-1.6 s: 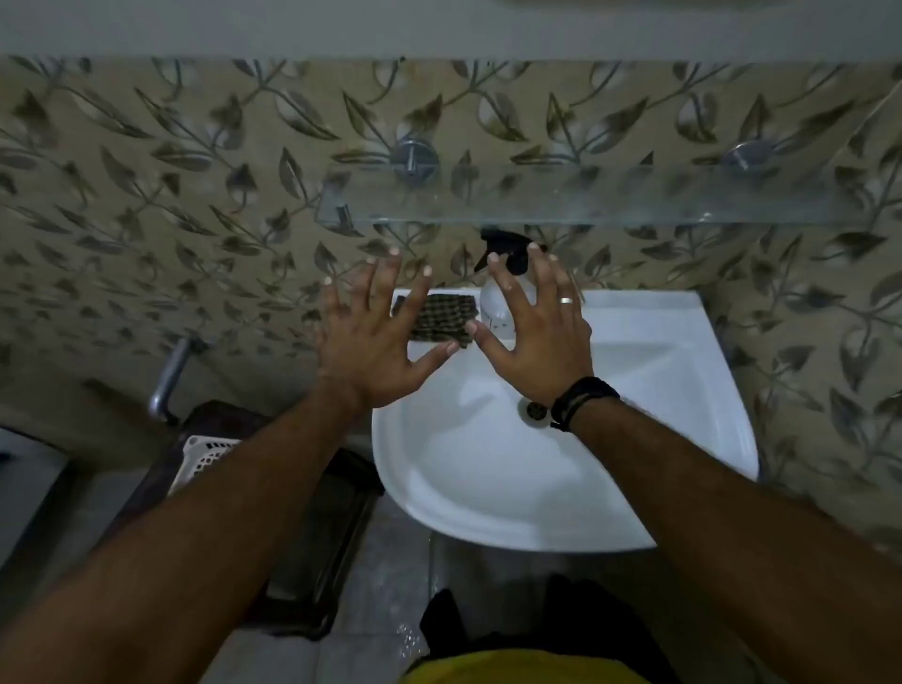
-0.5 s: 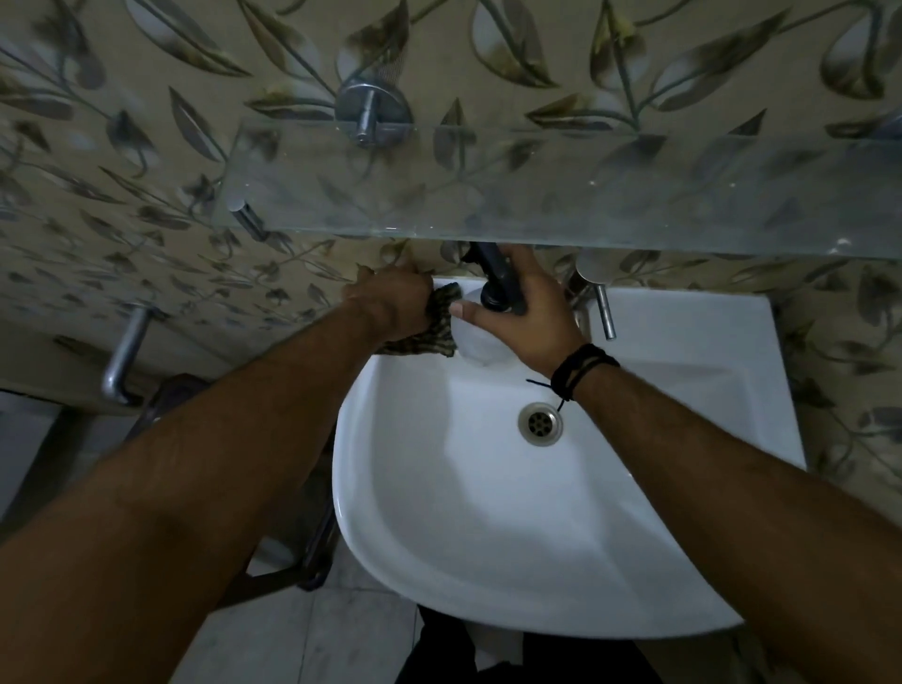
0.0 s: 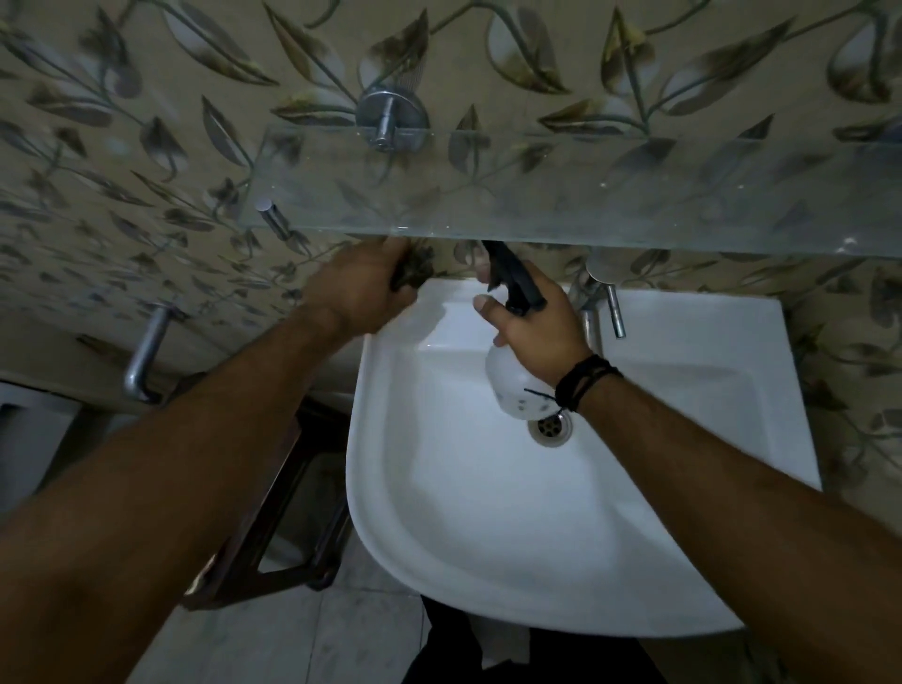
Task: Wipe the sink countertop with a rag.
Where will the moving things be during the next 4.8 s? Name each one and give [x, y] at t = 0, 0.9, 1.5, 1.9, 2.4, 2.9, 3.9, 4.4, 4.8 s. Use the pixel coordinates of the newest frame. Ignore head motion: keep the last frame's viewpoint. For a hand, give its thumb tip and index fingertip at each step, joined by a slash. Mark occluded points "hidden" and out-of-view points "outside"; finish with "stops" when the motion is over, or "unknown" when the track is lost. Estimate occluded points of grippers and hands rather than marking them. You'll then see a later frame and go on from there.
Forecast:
checkered rag: [414, 267] [455, 309] [514, 305] [482, 324] [545, 346] [632, 341] [698, 334] [755, 321] [742, 332]
white spray bottle with black trigger: [520, 346] [539, 442] [577, 468] [620, 474] [719, 466] [754, 480] [816, 497] [856, 511] [847, 512]
left hand: [410, 291]/[402, 257] [478, 340]/[477, 294] [539, 357]/[535, 299] [502, 369]/[496, 320] [567, 400]/[564, 350] [644, 399]/[633, 341] [702, 393]/[724, 343] [793, 365]/[791, 314] [738, 395]/[776, 322]
right hand: [481, 300]/[487, 285] [501, 360]/[502, 361] [539, 376]/[540, 383] [592, 382]/[589, 374] [691, 374]/[701, 376] [718, 390]/[732, 384] [793, 392]/[803, 384] [837, 405]/[832, 419] [825, 413]/[832, 422]

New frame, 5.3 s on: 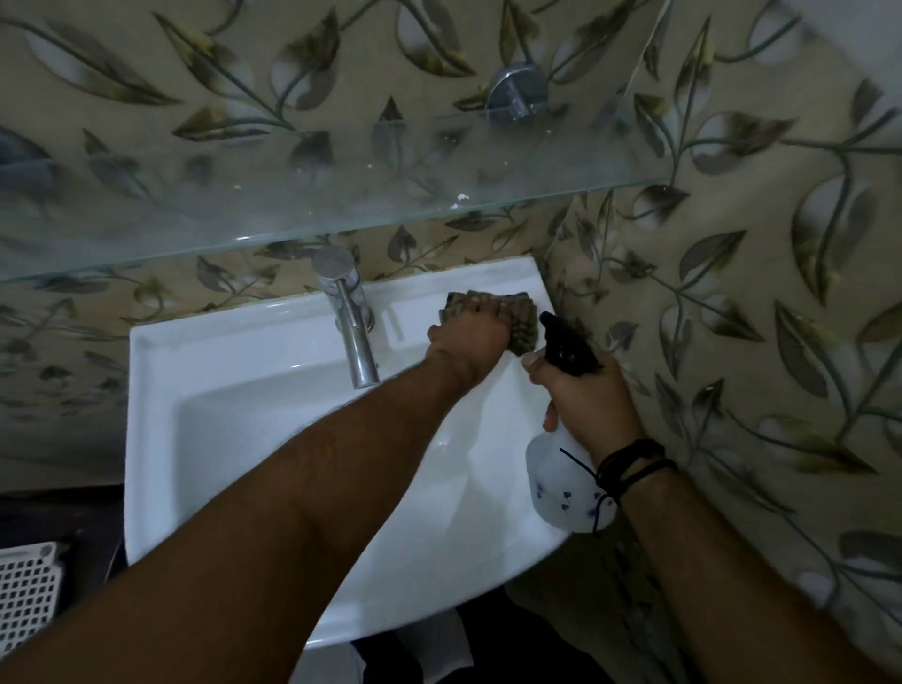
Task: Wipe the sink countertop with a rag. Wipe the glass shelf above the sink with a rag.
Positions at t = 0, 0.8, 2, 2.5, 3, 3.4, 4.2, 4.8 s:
checkered rag: [493, 313] [372, 367] outside outside outside outside [101, 184] [213, 157]
white spray bottle with black trigger: [569, 437] [412, 499] [171, 418] [222, 390] [259, 388] [287, 388] [380, 381] [481, 363]
left hand: [494, 342]/[498, 306] [342, 392]/[367, 356] outside outside [54, 309]/outside [107, 269]/[55, 176] [198, 225]/[149, 145] [321, 205]/[261, 124]
right hand: [530, 355]/[531, 361] [361, 406]/[357, 413] [10, 285]/[30, 315] [72, 280]/[124, 279] [139, 269]/[179, 288] [177, 268]/[205, 297] [291, 252]/[298, 242] [407, 239]/[420, 236]

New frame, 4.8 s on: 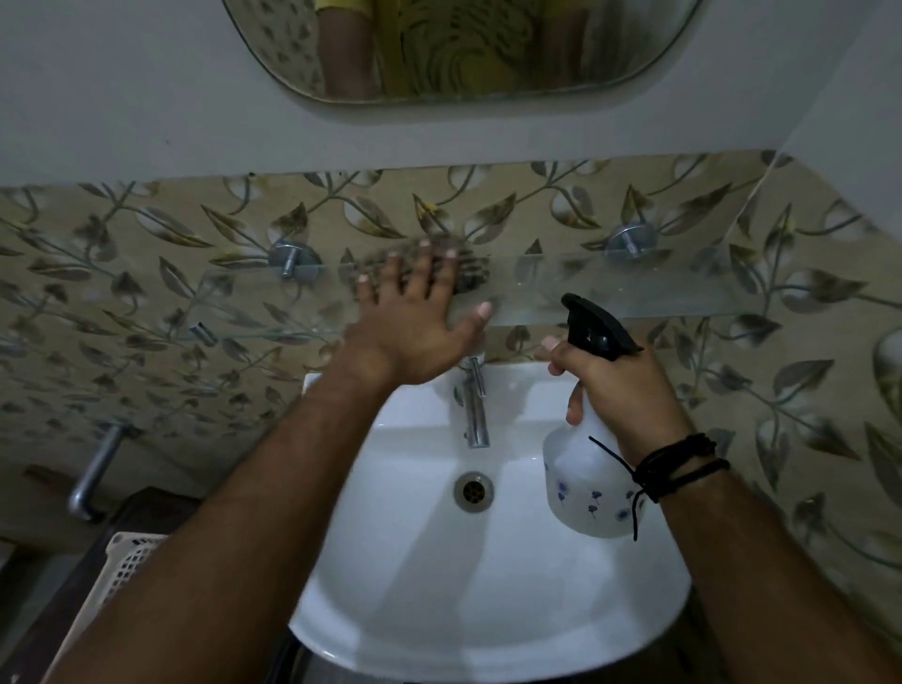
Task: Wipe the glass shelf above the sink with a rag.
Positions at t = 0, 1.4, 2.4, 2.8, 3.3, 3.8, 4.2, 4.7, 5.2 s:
checkered rag: [421, 269] [498, 307] [583, 279] [614, 287] [707, 256] [653, 294] [497, 299] [294, 281] [233, 273]
white spray bottle with black trigger: [593, 433] [665, 427] [727, 422] [770, 410] [810, 431] [723, 416] [593, 418] [402, 441] [384, 466]
left hand: [485, 305]/[450, 250] [535, 337]/[519, 282] [635, 319]/[610, 262] [662, 335]/[639, 274] [761, 314]/[742, 242] [697, 364]/[711, 296] [501, 337]/[526, 283] [273, 304]/[300, 267] [209, 294]/[213, 268]
right hand: [546, 335]/[558, 334] [621, 322]/[621, 332] [690, 318]/[695, 314] [747, 300]/[752, 338] [786, 308]/[783, 326] [699, 301]/[700, 323] [562, 304]/[568, 321] [361, 333]/[367, 360] [346, 368]/[347, 378]

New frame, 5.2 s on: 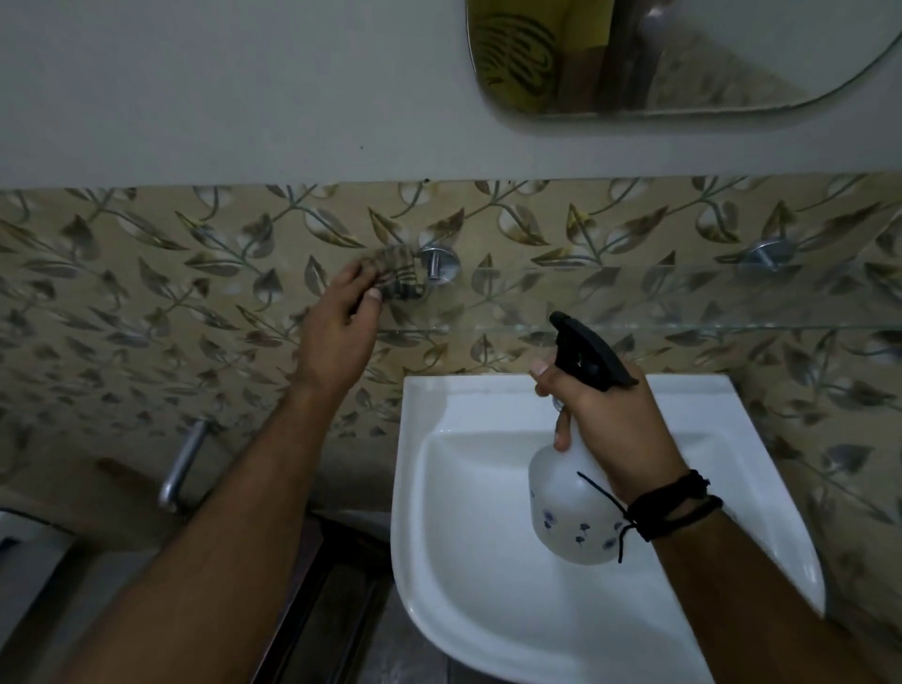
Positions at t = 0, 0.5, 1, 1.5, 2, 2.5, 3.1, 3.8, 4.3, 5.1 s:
checkered rag: [392, 272] [358, 300] [364, 304] [420, 313] [534, 308] [606, 301] [689, 314] [760, 311] [821, 314] [862, 314]
white spray bottle with black trigger: [579, 458] [479, 456] [470, 426] [530, 451] [586, 448] [631, 438] [719, 448] [803, 467] [840, 478] [840, 481]
left hand: [374, 291]/[370, 268] [326, 308]/[364, 292] [356, 323]/[376, 306] [354, 328]/[425, 308] [451, 318]/[541, 295] [525, 305]/[602, 284] [593, 320]/[682, 308] [692, 318]/[718, 345] [728, 305]/[822, 302] [760, 283]/[862, 298]
right hand: [534, 363]/[535, 373] [458, 384]/[457, 369] [461, 344]/[457, 361] [520, 368]/[513, 373] [584, 363]/[576, 378] [633, 349]/[621, 365] [725, 359]/[705, 372] [813, 377]/[807, 397] [851, 390]/[834, 409] [864, 395]/[830, 410]

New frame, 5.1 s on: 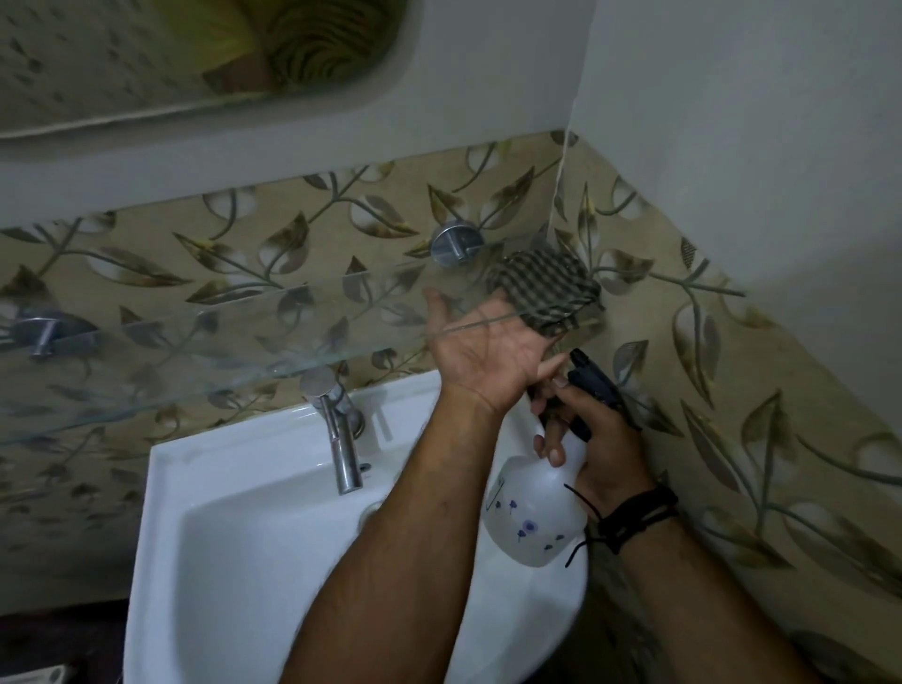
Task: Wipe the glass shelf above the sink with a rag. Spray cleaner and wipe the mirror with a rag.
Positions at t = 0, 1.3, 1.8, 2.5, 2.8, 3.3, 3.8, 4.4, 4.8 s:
checkered rag: [545, 289] [19, 405] outside outside hidden hidden hidden hidden hidden
white spray bottle with black trigger: [543, 475] [261, 557] [172, 576] [9, 423] outside hidden hidden hidden hidden
left hand: [443, 276]/[550, 270] outside/[21, 395] outside outside unknown
right hand: [553, 378]/[536, 396] [217, 449]/[234, 440] [122, 484]/[110, 450] outside outside unknown

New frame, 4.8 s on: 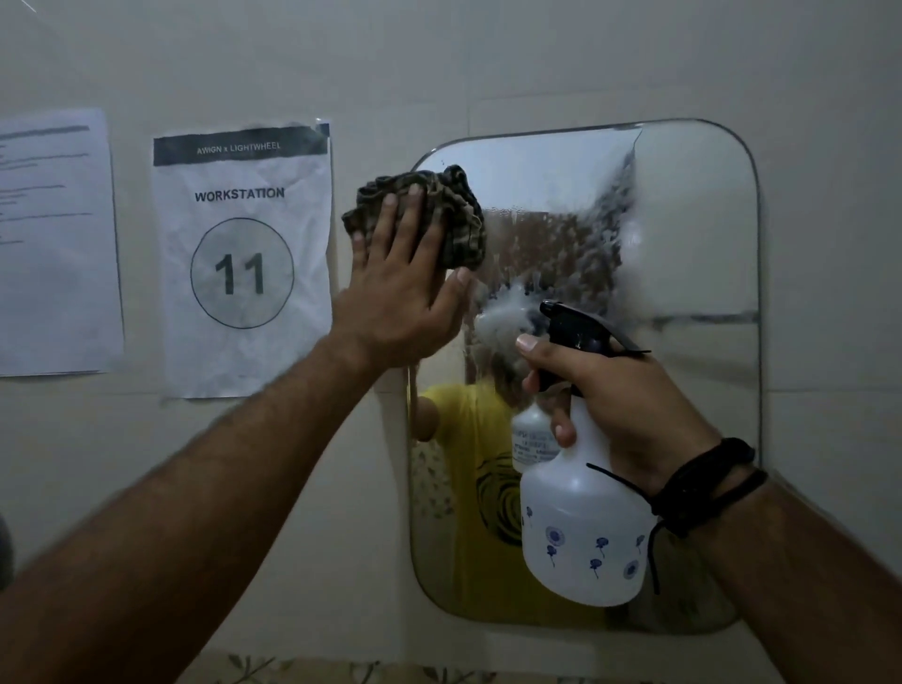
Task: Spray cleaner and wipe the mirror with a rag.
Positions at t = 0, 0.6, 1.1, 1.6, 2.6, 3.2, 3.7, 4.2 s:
checkered rag: [419, 219] [422, 308] [424, 371] [427, 436] [463, 598] [482, 516] [493, 480] [495, 392]
white spray bottle with black trigger: [585, 474] [590, 515] [601, 572] [603, 633] outside outside outside outside
left hand: [458, 271]/[436, 202] [461, 367]/[439, 299] [465, 429]/[437, 364] [468, 490]/[439, 423] [513, 669]/[474, 600] [530, 579]/[507, 505] [544, 546]/[521, 473] [555, 451]/[523, 380]
right hand: [523, 337]/[523, 353] [531, 378]/[525, 399] [544, 433]/[539, 432] [542, 485]/[535, 467] [589, 642]/[589, 654] [594, 595]/[593, 604] [607, 566]/[607, 585] [615, 549]/[616, 570]

